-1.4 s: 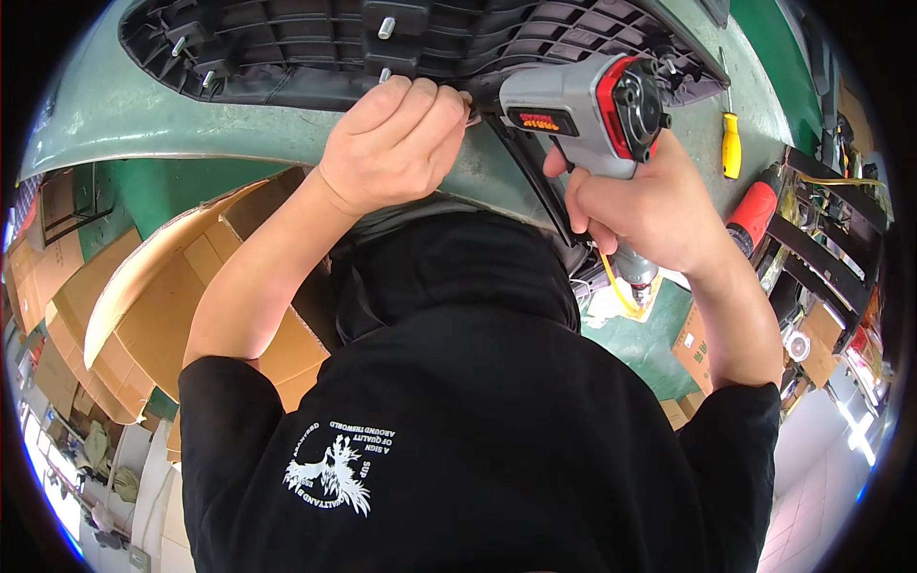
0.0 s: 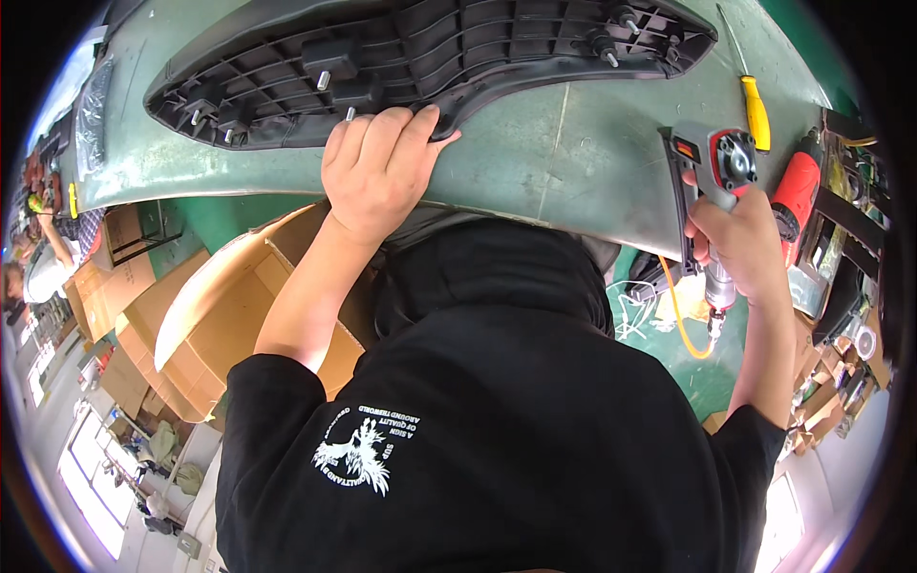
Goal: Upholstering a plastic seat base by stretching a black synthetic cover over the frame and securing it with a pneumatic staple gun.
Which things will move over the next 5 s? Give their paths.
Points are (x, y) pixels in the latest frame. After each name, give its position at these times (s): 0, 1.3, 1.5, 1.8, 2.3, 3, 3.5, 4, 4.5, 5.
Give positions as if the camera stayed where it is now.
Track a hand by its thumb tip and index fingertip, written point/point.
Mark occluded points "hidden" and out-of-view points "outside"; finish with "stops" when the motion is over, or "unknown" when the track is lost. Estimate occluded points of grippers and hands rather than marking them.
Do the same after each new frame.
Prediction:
black covered motorcycle seat: (408, 69) (436, 114) (448, 108) (427, 115) (413, 102) (408, 81) (403, 70) (442, 92) (358, 97) (303, 106)
grey and red pneumatic staple gun: (712, 186) (639, 142) (627, 132) (608, 115) (634, 158) (684, 164) (705, 209) (570, 175) (569, 172) (564, 166)
left hand: (441, 134)/(428, 112) (526, 171)/(509, 122) (524, 168)/(512, 123) (517, 163)/(507, 121) (511, 159)/(508, 123) (480, 161)/(485, 140) (436, 169)/(439, 148) (474, 198)/(462, 165) (280, 130)/(267, 63) (261, 176)/(268, 34)
right hand: (696, 211)/(683, 186) (645, 189)/(623, 164) (634, 179)/(609, 155) (623, 172)/(612, 158) (626, 210)/(607, 180) (672, 210)/(652, 173) (686, 235)/(675, 207) (558, 228)/(553, 222) (551, 221)/(536, 194) (542, 218)/(535, 199)

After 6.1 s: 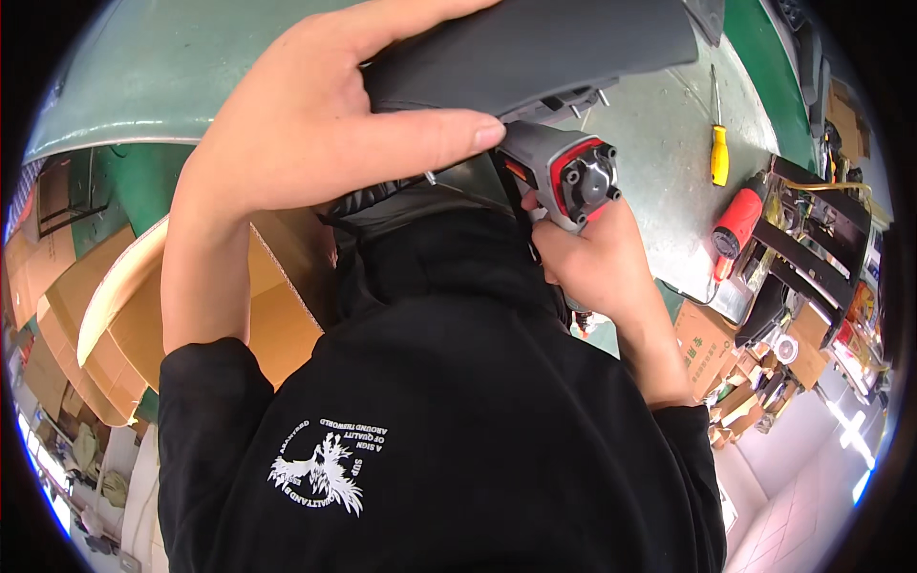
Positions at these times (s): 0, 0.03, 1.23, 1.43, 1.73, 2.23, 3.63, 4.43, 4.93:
black covered motorcycle seat: (502, 72) (506, 69) (525, 49) (516, 20) outside (736, 124) (746, 78) (826, 122) hidden
grey and red pneumatic staple gun: (559, 175) (557, 175) (689, 202) (697, 201) (708, 221) stops
left hand: (465, 138)/outside (473, 136)/outside outside outside outside outside/(574, 12) outside (578, 110)/(589, 87) (475, 113)/(485, 90)
right hand: (547, 235)/(544, 225) (549, 237)/(545, 227) (675, 223)/(694, 207) (680, 220)/(696, 207) (672, 213)/(682, 197) (729, 177)/(791, 145) (598, 191)/(636, 135) (720, 167)/(714, 144) (746, 135)/(733, 115)

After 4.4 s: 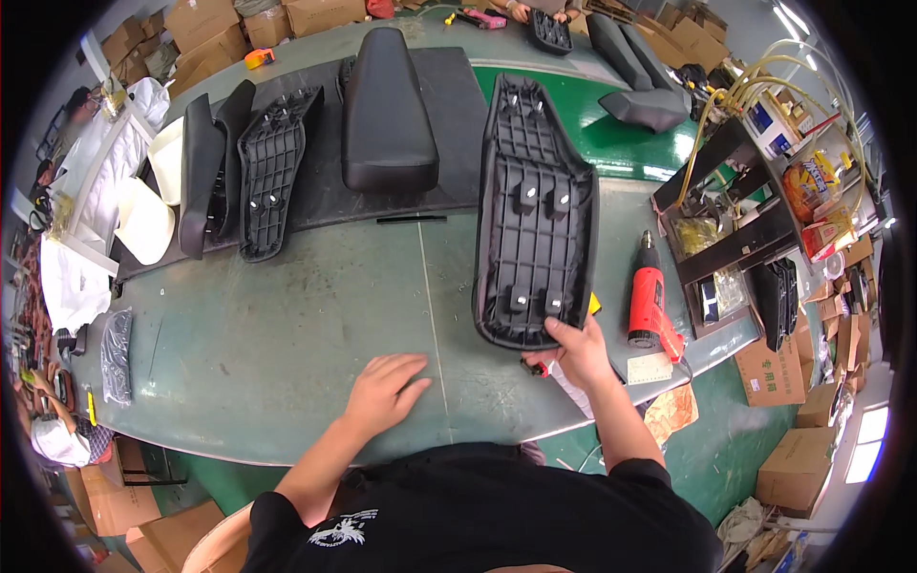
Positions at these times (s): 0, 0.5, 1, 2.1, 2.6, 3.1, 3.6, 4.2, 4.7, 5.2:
black covered motorcycle seat: (536, 215) (517, 166) (514, 168) (497, 203) (466, 95) (437, 101) (437, 101) (437, 101) (437, 101) hidden
black covered motorcycle seat: (272, 169) (272, 169) (272, 169) (272, 169) (272, 169) (272, 169) (272, 169) (272, 185) (298, 227) (480, 273)
left hand: (423, 383)/(420, 364) (383, 411)/(377, 398) (382, 402)/(376, 386) (440, 375)/(441, 313) (358, 414)/(354, 398) (339, 398)/(334, 383) (243, 225)/(226, 229) (262, 241)/(276, 242) (307, 375)/(297, 357) (378, 443)/(359, 343)
right hand: (547, 321)/(540, 303) (555, 267)/(543, 258) (552, 310)/(547, 279) (549, 343)/(548, 305) (515, 147)/(511, 144) (493, 197)/(495, 188) (486, 415)/(474, 405) (521, 570)/(531, 572) (418, 345)/(424, 277) (507, 321)/(503, 281)

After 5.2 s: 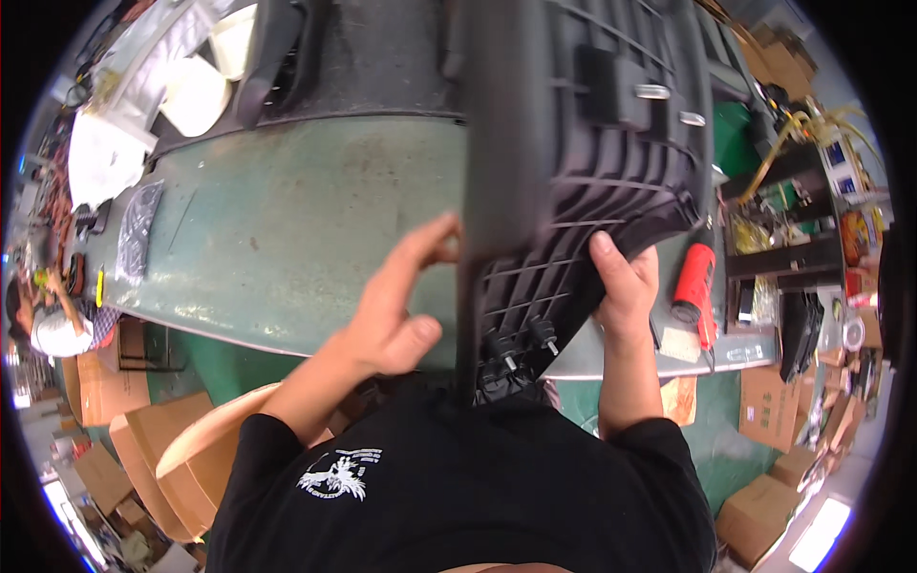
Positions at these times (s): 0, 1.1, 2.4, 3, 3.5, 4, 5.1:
black covered motorcycle seat: (573, 179) (395, 177) (395, 224) (404, 215) (418, 230) (480, 222) (486, 213)
left hand: (432, 332)/(428, 221) (295, 258)/(328, 193) (284, 258)/(320, 198) (272, 261)/(310, 190) (245, 207)/(307, 151) (277, 185)/(397, 129) (483, 243)/(398, 162)
right hand: (591, 234)/(592, 195) (516, 275)/(523, 207) (546, 344)/(529, 271) (503, 405)/(490, 282) (526, 311)/(542, 213) (573, 293)/(589, 220) (522, 280)/(513, 238)

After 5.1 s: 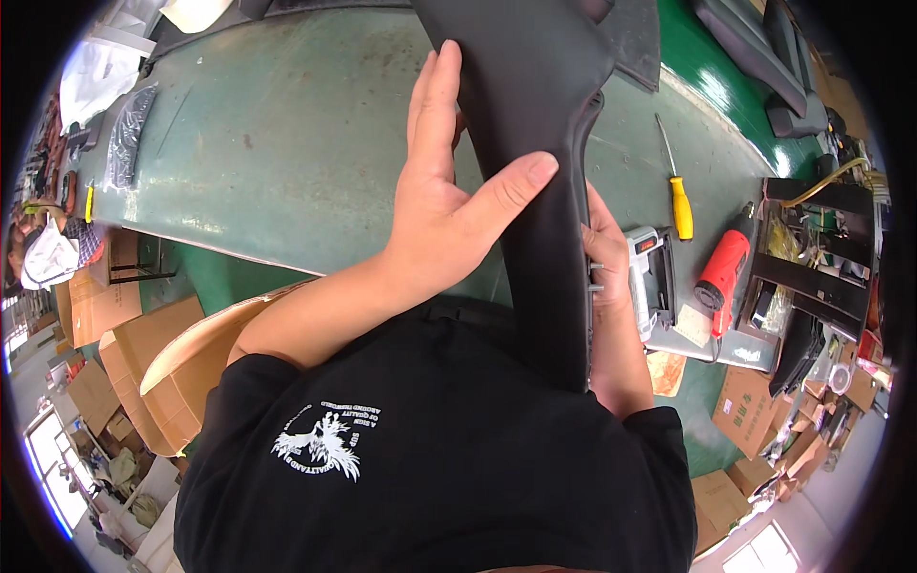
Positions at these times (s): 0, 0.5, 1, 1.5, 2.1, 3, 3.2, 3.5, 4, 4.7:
black covered motorcycle seat: (542, 136) (544, 112) (545, 108) (519, 109) (501, 157) (537, 197) (536, 192) (555, 201) (556, 190) (401, 172)
left hand: (541, 172)/(444, 51) (558, 261)/(457, 104) (485, 185)/(459, 104) (460, 212)/(451, 125) (416, 191)/(431, 141) (300, 157)/(345, 113) (297, 157)/(340, 108) (285, 148)/(336, 103) (279, 117)/(342, 127) (327, 214)/(327, 188)
right hand: (562, 222)/(557, 170) (590, 239)/(596, 175) (611, 292)/(642, 218) (600, 293)/(635, 220) (615, 287)/(628, 213) (696, 300)/(666, 233) (697, 293)/(661, 230) (727, 310)/(691, 237) (743, 286)/(710, 225) (683, 230)/(691, 223)

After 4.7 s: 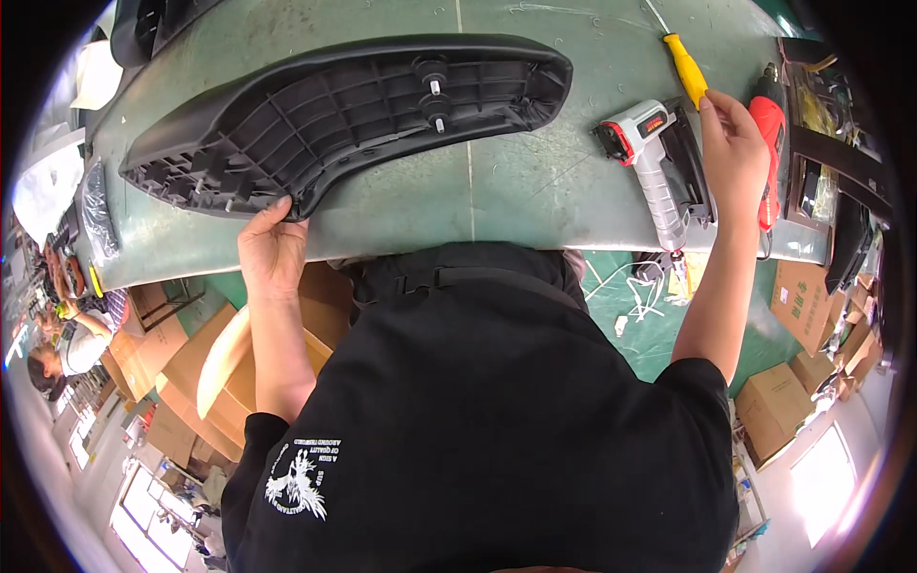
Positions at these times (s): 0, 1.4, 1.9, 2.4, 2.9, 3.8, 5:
black covered motorcycle seat: (337, 126) (352, 92) (327, 111) (335, 103) (346, 93) (346, 94) (358, 69)
yellow-handled screwdriver: (679, 54) (663, 229) (550, 140) (614, 130) (618, 147) (618, 163) (695, 147)
left hand: (275, 202)/(267, 175) (360, 36)/(334, 14) (360, 38)/(325, 11) (362, 36)/(353, 8) (376, 33)/(359, 6) (381, 31)/(357, 4) (460, 45)/(475, 17)
right hand: (697, 100)/(705, 90) (665, 259)/(664, 200) (678, 214)/(644, 161) (688, 186)/(660, 151) (667, 200)/(662, 155) (689, 185)/(647, 183) (691, 204)/(692, 164)

